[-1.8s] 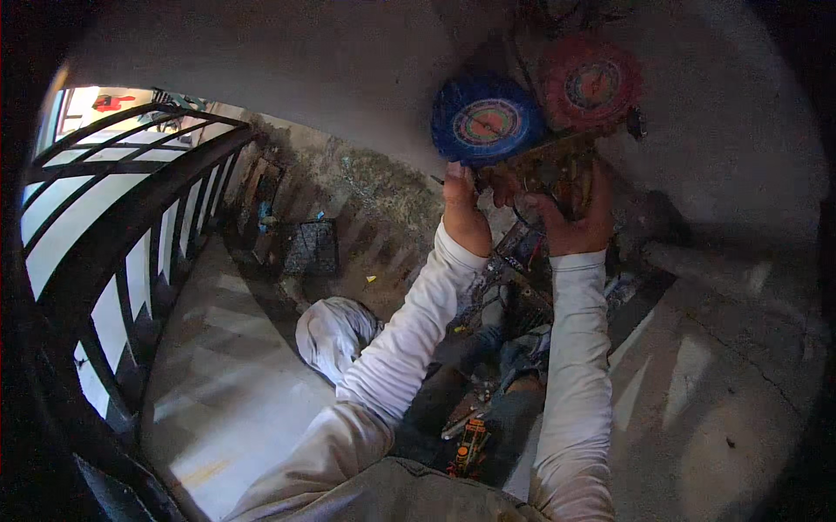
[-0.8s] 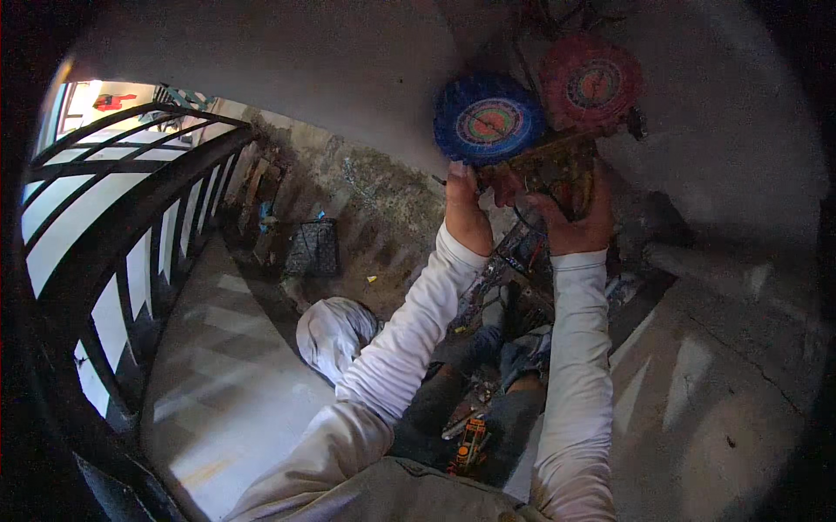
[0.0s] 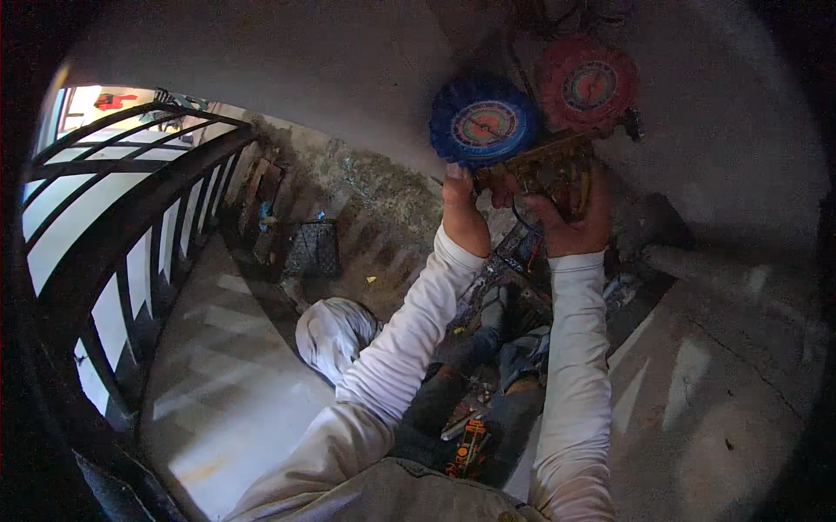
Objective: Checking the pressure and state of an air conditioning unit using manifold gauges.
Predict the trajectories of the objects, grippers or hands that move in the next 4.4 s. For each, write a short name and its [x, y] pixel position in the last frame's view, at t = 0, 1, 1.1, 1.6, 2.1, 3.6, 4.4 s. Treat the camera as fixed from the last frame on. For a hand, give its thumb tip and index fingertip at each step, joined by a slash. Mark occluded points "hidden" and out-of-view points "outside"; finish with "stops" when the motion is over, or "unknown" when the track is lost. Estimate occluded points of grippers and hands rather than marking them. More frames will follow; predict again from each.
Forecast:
left hand: [449, 163]/[496, 166] [447, 173]/[485, 156] [453, 174]/[485, 162] [464, 182]/[465, 157] [458, 173]/[488, 157] [454, 171]/[463, 140] [456, 161]/[483, 173]

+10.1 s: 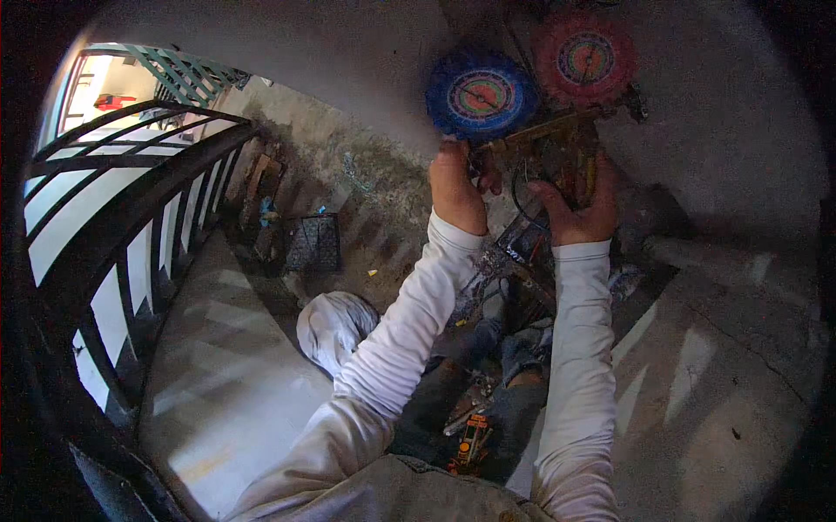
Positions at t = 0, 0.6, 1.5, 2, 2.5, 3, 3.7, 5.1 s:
manifold gauge set with blue and red dials: [537, 107] [538, 106] [481, 74] [468, 64] [465, 60] [465, 61] [445, 52] [445, 55]
left hand: [443, 135]/[483, 144] [444, 138]/[482, 145] [438, 122]/[462, 114] [400, 111]/[435, 111] [407, 105]/[427, 97] [397, 108]/[432, 109] [373, 110]/[397, 91] [358, 104]/[399, 95]
right hand: [536, 186]/[592, 144] [536, 182]/[589, 144] [513, 178]/[563, 136] [509, 175]/[557, 127] stops

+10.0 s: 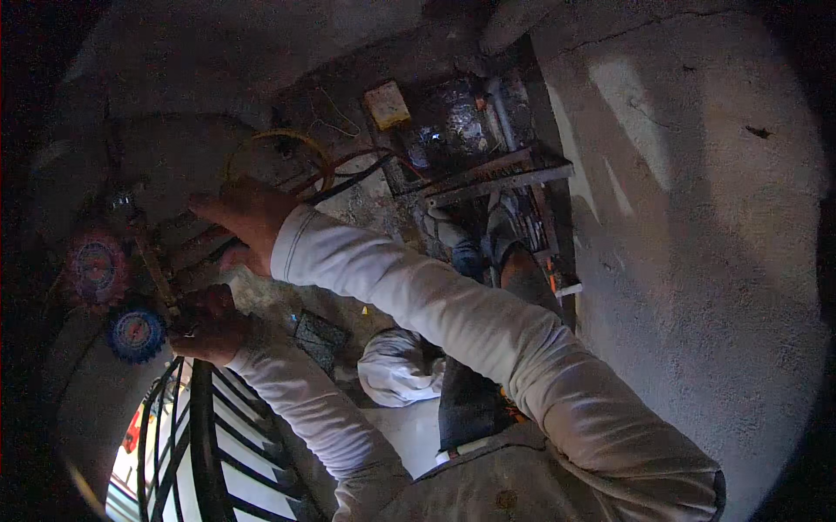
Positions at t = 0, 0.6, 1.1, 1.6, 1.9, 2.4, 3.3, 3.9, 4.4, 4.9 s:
manifold gauge set with blue and red dials: [133, 284] [134, 282] [134, 282] [133, 280] [134, 280] [134, 280] [136, 278] [132, 282] [170, 255] [181, 214]
left hand: [166, 333]/[171, 295] [168, 329]/[173, 295] [168, 325]/[174, 293] [166, 328]/[171, 291] [163, 328]/[171, 292] [165, 331]/[171, 297] [164, 331]/[174, 287] [168, 328]/[171, 289] [187, 318]/[203, 291] [191, 302]/[206, 269]
right hand: [229, 261]/[196, 200] [230, 260]/[196, 201] [230, 258]/[199, 197] [231, 260]/[198, 196] [230, 259]/[198, 197] [231, 261]/[199, 201] [230, 258]/[198, 198] [228, 259]/[200, 202] [251, 247]/[222, 189] [253, 233]/[241, 163]

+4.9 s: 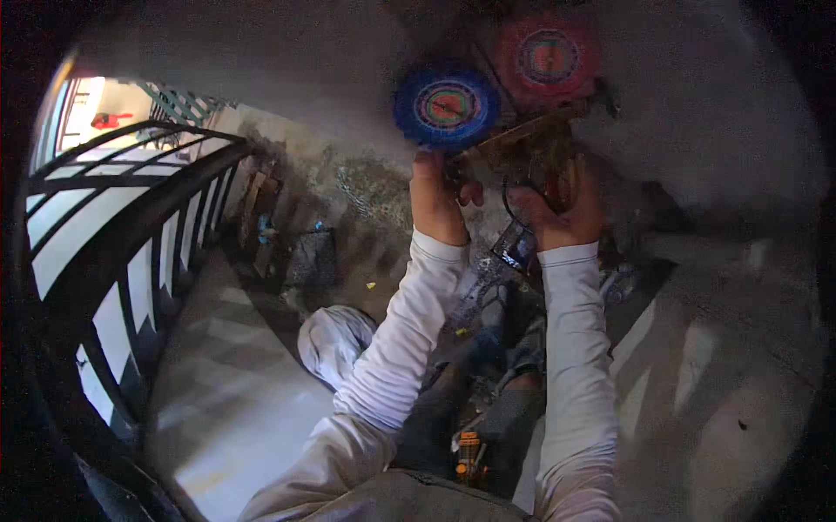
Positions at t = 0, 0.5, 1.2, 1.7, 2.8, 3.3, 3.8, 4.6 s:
manifold gauge set with blue and red dials: [506, 108] [524, 96] [525, 93] [527, 93] [534, 100] [531, 97] [532, 115] [518, 125]
left hand: [417, 148]/[455, 152] [436, 147]/[455, 150] [445, 144]/[460, 146] [443, 146]/[460, 148] [452, 147]/[465, 154] [430, 143]/[465, 150] [452, 165]/[460, 170] [431, 157]/[468, 176]
right hand: [518, 191]/[563, 152] [534, 177]/[571, 140] [537, 186]/[568, 143] [537, 186]/[570, 140] [534, 197]/[572, 144] [542, 183]/[575, 145] [548, 189]/[574, 152] [527, 198]/[564, 159]

